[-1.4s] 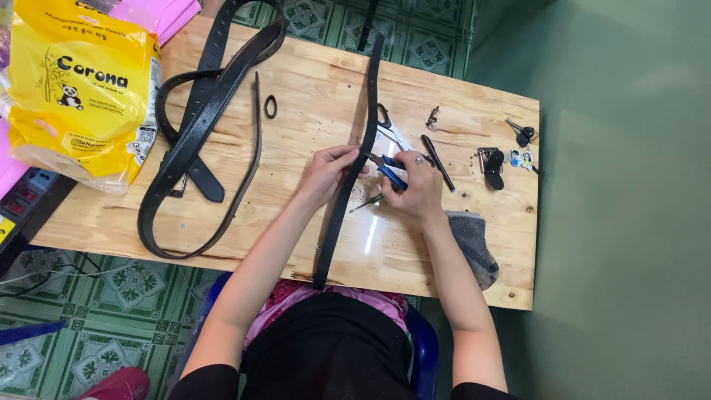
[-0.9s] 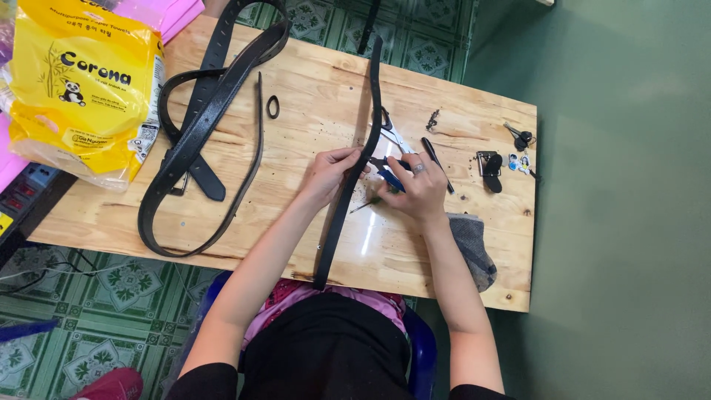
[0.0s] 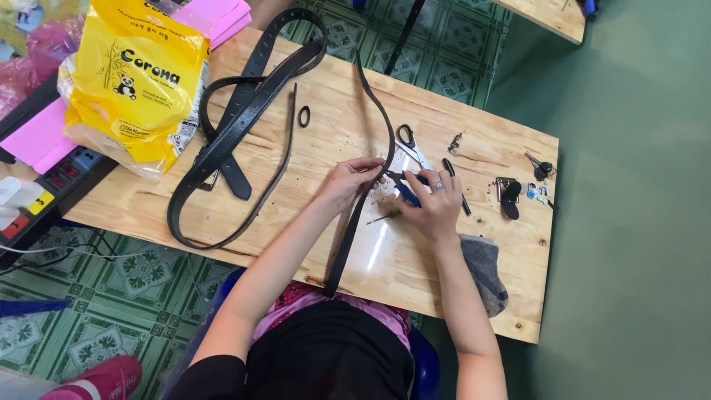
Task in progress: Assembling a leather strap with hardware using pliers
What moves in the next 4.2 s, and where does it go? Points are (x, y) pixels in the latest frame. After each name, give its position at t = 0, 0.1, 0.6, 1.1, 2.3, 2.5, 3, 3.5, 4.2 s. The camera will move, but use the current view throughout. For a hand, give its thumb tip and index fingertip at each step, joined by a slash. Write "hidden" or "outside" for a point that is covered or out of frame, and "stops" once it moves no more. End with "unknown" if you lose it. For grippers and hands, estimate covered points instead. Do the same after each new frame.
short black leather strap: (383, 170) (385, 169) (381, 172) (376, 173) (360, 167) stops
blue-handled pliers: (407, 187) (408, 186) (409, 187) (429, 178) (483, 165) (489, 166) (482, 162) (490, 164) (483, 173)
left hand: (384, 169)/(383, 161) (383, 170)/(382, 162) (382, 170)/(383, 156) (380, 169)/(383, 150) (358, 158)/(373, 151) (361, 160)/(372, 154) (371, 170)/(374, 156) (370, 173)/(373, 156) (375, 168)/(375, 156)
right hand: (405, 190)/(407, 174) (403, 188)/(408, 175) (399, 188)/(407, 173) (420, 180)/(427, 163) (485, 167)/(489, 166) (495, 172)/(496, 168) (489, 167)/(495, 159) (495, 170)/(503, 158) (495, 173)/(494, 163)

